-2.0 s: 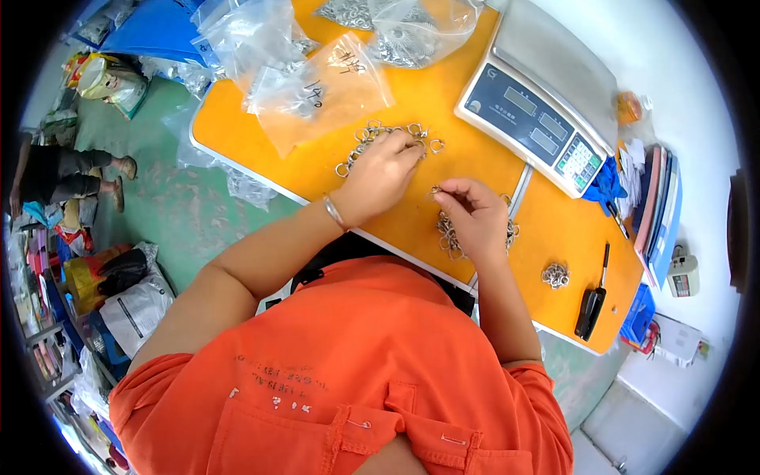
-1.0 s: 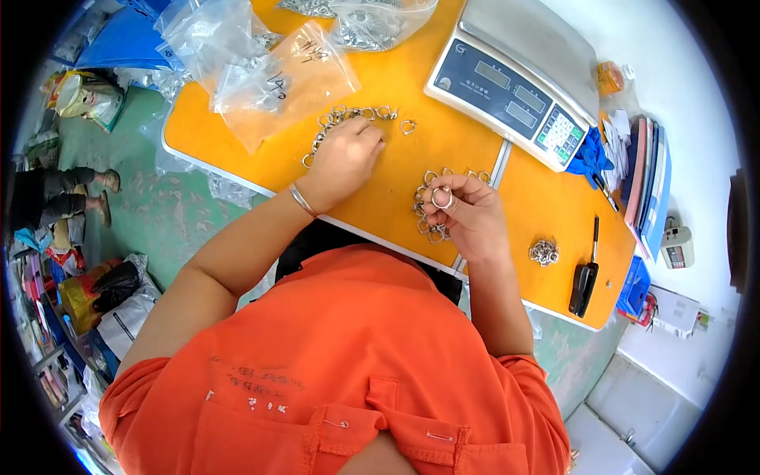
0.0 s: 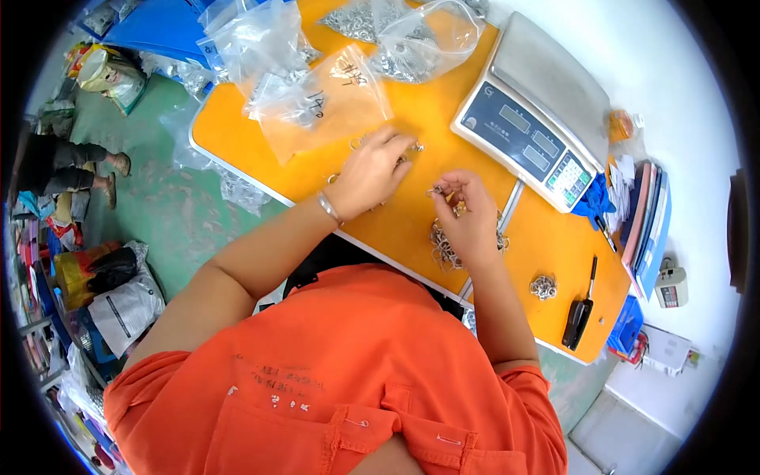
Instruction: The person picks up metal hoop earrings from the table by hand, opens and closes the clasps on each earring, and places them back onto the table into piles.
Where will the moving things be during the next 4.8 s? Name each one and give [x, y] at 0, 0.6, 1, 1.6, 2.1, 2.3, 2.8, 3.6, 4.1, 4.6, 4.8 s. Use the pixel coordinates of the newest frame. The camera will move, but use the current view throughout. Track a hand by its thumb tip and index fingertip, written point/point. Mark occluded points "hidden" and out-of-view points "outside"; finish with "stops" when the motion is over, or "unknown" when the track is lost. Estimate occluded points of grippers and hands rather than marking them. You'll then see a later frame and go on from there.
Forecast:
silver hoop earring: [437, 190] [448, 217] [443, 218] [449, 224] [445, 218] [444, 218] hidden hidden hidden hidden hidden
silver hoop earring: [416, 146] [435, 162] [435, 162] [435, 162] [435, 162] [435, 162] [435, 162] [438, 197] [442, 211] [466, 217] hidden
silver hoop earring: hidden hidden hidden hidden hidden hidden hidden hidden [428, 228] [424, 210] [429, 221]
left hand: [407, 162]/[412, 146] [416, 186]/[415, 182] [430, 218]/[432, 204] [438, 234]/[441, 214] [436, 216]/[439, 209] [435, 217]/[437, 209] [406, 160]/[413, 155] [394, 173]/[398, 166] [429, 214]/[432, 214] [416, 202]/[422, 201] [418, 205]/[425, 205]
right hand: [436, 194]/[442, 180] [444, 217]/[459, 196] [450, 215]/[453, 204] [445, 223]/[443, 214] [450, 228]/[447, 217] [450, 229]/[446, 219] [458, 187]/[459, 180] [443, 201]/[443, 195] [447, 211]/[445, 206] [474, 221]/[471, 213] [445, 217]/[441, 204]

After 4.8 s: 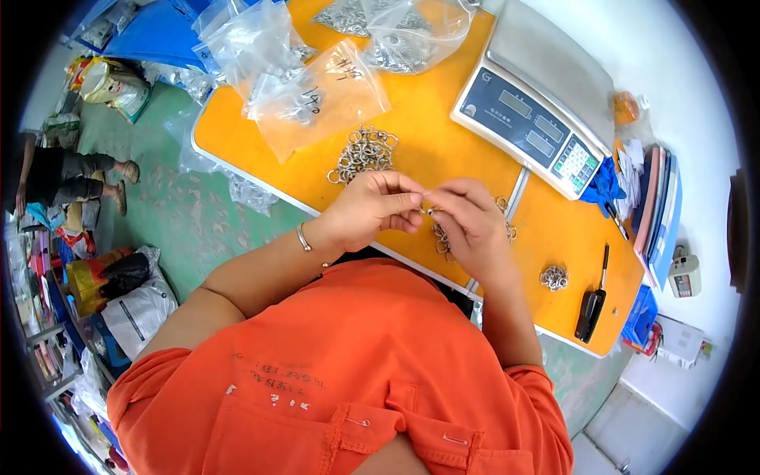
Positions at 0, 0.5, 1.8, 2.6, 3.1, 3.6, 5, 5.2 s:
silver hoop earring: hidden hidden hidden [418, 195] [447, 202] [458, 214] hidden hidden
silver hoop earring: hidden hidden hidden hidden [392, 176] [407, 176] [440, 216] [451, 220]
left hand: [416, 195]/[424, 195] [378, 175]/[380, 165] [372, 168]/[374, 164] [393, 189]/[398, 169] [389, 173]/[389, 166] [395, 183]/[398, 178] [395, 183]/[397, 175] [395, 176]/[398, 169]
right hand: [444, 206]/[439, 193] [439, 212]/[438, 213] [451, 223]/[451, 222] [426, 201]/[426, 193] [451, 203]/[443, 198] [455, 209]/[444, 204] [447, 215]/[444, 207] [449, 214]/[441, 209]

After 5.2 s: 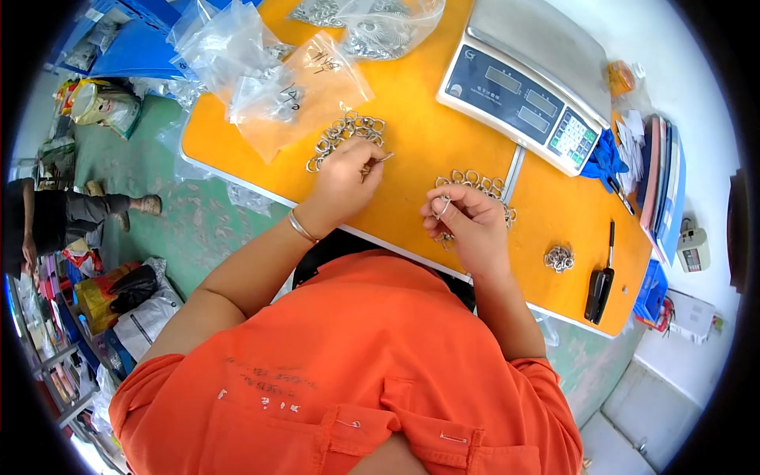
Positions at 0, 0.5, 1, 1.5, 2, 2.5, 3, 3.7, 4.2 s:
silver hoop earring: [441, 207] [461, 206] hidden hidden hidden hidden hidden hidden hidden
silver hoop earring: [386, 157] [402, 178] [409, 189] [428, 199] [454, 209] hidden hidden hidden hidden
silver hoop earring: hidden hidden hidden [367, 181] [373, 163] [409, 205] [441, 208] [484, 199] hidden
silver hoop earring: hidden hidden hidden hidden hidden hidden hidden [415, 192] [431, 208]
left hand: [381, 165]/[382, 158] [390, 181]/[397, 172] [397, 192]/[403, 183] [366, 190]/[368, 171] [370, 171]/[370, 166] [407, 195]/[413, 195] [370, 160]/[372, 149] [405, 193]/[405, 187] [415, 215]/[415, 207]
right hand: [438, 201]/[429, 195] [456, 201]/[447, 196] [456, 197]/[454, 189] [434, 203]/[432, 196] [446, 209]/[439, 200] [426, 209]/[416, 200] [441, 207]/[435, 200] [487, 204]/[487, 199] [435, 216]/[435, 209]

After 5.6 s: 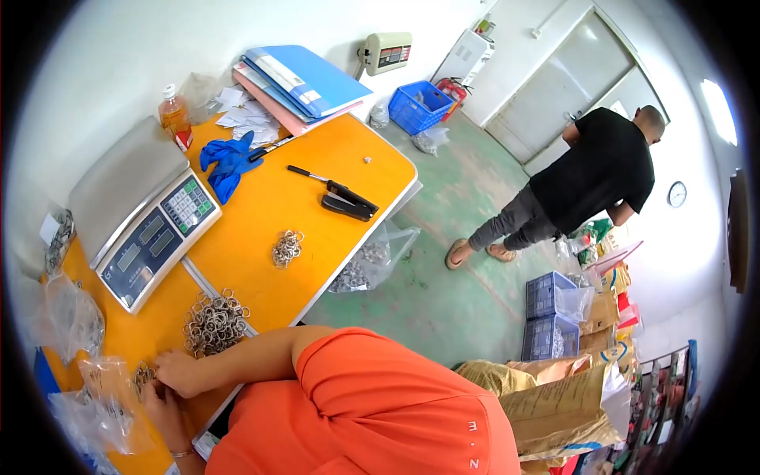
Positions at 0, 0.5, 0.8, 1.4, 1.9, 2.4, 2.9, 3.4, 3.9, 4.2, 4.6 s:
silver hoop earring: hidden hidden hidden [184, 365] [193, 368] [210, 324] hidden hidden hidden hidden hidden
silver hoop earring: hidden hidden hidden [177, 391] [193, 379] [188, 378] [193, 375] [201, 323] hidden hidden hidden
silver hoop earring: hidden hidden hidden [155, 384] [155, 384] [155, 384] [155, 384] [161, 383] [182, 390] [178, 382] [187, 327]
left hand: [164, 388]/[161, 387] [166, 387]/[164, 383] [166, 384]/[161, 380] [176, 393]/[170, 387] [191, 383]/[186, 375] [191, 387]/[180, 379] [189, 387]/[172, 377] [163, 387]/[159, 385] [181, 390]/[184, 386] [181, 389]/[181, 386] [160, 410]/[149, 404]
right hand: [176, 386]/[170, 380] [177, 383]/[174, 379] [181, 382]/[178, 378] [188, 366]/[187, 366] [193, 365]/[190, 366] [211, 321]/[204, 316] [198, 374]/[193, 371] [214, 319]/[202, 322] [190, 382]/[174, 379] [190, 383]/[183, 379] [199, 321]/[191, 320]

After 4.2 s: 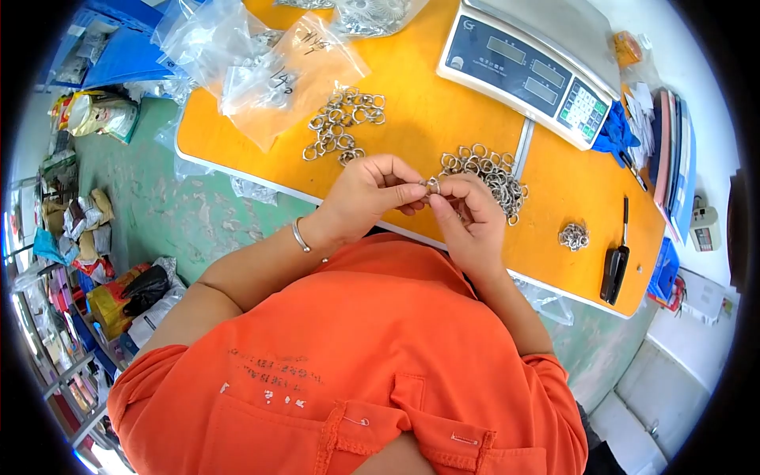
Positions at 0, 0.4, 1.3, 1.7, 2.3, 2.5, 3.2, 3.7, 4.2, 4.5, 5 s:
silver hoop earring: [432, 185] [503, 175] hidden hidden hidden hidden hidden hidden hidden hidden hidden
silver hoop earring: hidden [354, 173] [351, 161] [403, 182] [421, 199] [433, 202] hidden hidden hidden hidden hidden
silver hoop earring: hidden hidden hidden hidden hidden [376, 152] [414, 178] [424, 184] [448, 190] [450, 191] hidden
silver hoop earring: hidden hidden hidden hidden hidden hidden [365, 141] [365, 141] [378, 139] [380, 141] [468, 199]
left hand: [419, 189]/[419, 186] [338, 148]/[338, 131] [347, 158]/[348, 147] [390, 189]/[392, 180] [398, 194]/[398, 189] [372, 157]/[376, 148] [397, 185]/[398, 176] [400, 187]/[403, 175] [366, 148]/[369, 140] [370, 147]/[374, 142] [366, 158]/[372, 154]
right hand: [434, 199]/[437, 189] [512, 187]/[510, 176] [378, 167]/[388, 162] [403, 190]/[417, 168] [420, 196]/[414, 189] [433, 199]/[428, 191] [448, 182]/[449, 166] [431, 201]/[433, 189] [461, 189]/[456, 190] [463, 191]/[456, 193] [467, 194]/[462, 192]

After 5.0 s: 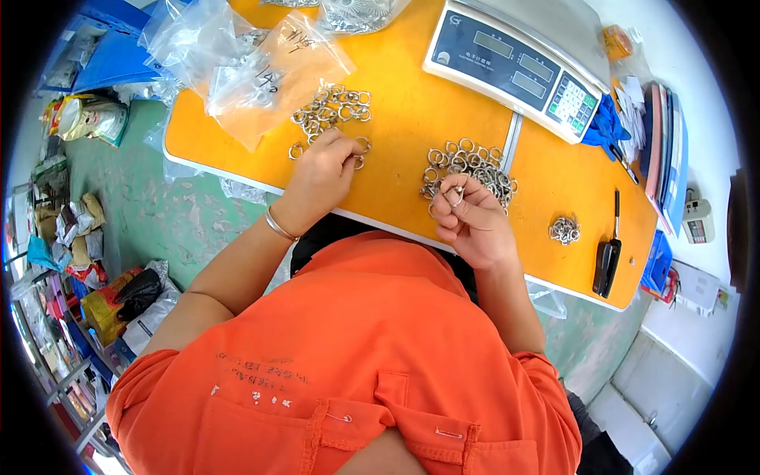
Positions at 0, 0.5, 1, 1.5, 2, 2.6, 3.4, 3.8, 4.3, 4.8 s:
silver hoop earring: [455, 195] [434, 212] [426, 188] [426, 191] [427, 192] [433, 196] hidden hidden hidden hidden
silver hoop earring: [362, 145] [362, 145] [362, 145] [362, 145] [362, 145] [362, 145] [362, 145] [364, 149] [389, 169] [425, 169]
left hand: [352, 155]/[357, 151] [419, 215]/[429, 196] [410, 192]/[412, 184] [414, 193]/[416, 187] [413, 194]/[418, 187] [420, 218]/[424, 187] [335, 164]/[335, 148] [344, 160]/[339, 147] [375, 171]/[376, 170] [371, 170]/[375, 164]
right hand: [454, 190]/[448, 187] [431, 206]/[422, 197] [433, 199]/[429, 192] [432, 203]/[431, 198] [434, 201]/[434, 198] [435, 203]/[434, 194] [490, 175]/[487, 160] [372, 146]/[375, 143] [396, 177]/[412, 156] [433, 179]/[434, 168]

